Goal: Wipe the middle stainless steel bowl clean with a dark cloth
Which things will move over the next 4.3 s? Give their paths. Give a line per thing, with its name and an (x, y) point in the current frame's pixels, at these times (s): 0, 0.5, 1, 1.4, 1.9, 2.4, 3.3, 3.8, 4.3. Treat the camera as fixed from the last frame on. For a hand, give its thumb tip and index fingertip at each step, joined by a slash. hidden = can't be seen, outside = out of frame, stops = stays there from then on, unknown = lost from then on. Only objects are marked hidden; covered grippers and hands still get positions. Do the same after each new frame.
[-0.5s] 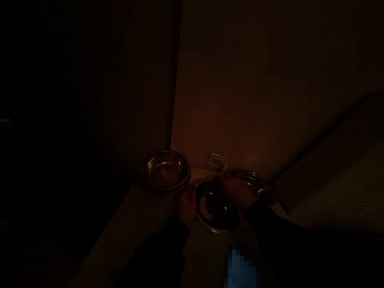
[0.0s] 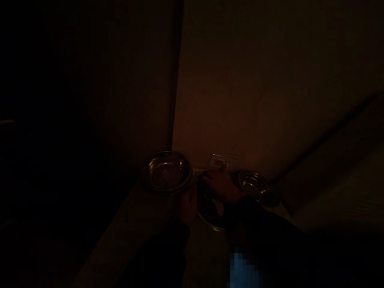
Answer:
stainless steel bowl: (215, 206) (217, 204) (217, 204) (216, 203) (218, 205) (214, 214) (212, 206) (215, 201) (214, 212)
dark cloth: (205, 186) (212, 188) (217, 188) (207, 187) (214, 189) (203, 194) (201, 190) (214, 192) (203, 194)
left hand: (196, 188)/(200, 182) (196, 189)/(202, 185) (196, 189)/(202, 185) (195, 189)/(200, 183) (195, 191)/(201, 192) (198, 188)/(203, 187) (194, 187)/(199, 180) (194, 189)/(199, 187) (199, 188)/(201, 183)
right hand: (204, 185)/(199, 178) (218, 185)/(214, 177) (222, 186)/(215, 177) (212, 184)/(207, 172) (223, 186)/(215, 177) (205, 190)/(197, 179) (204, 184)/(197, 172) (222, 183)/(219, 175) (204, 188)/(197, 179)

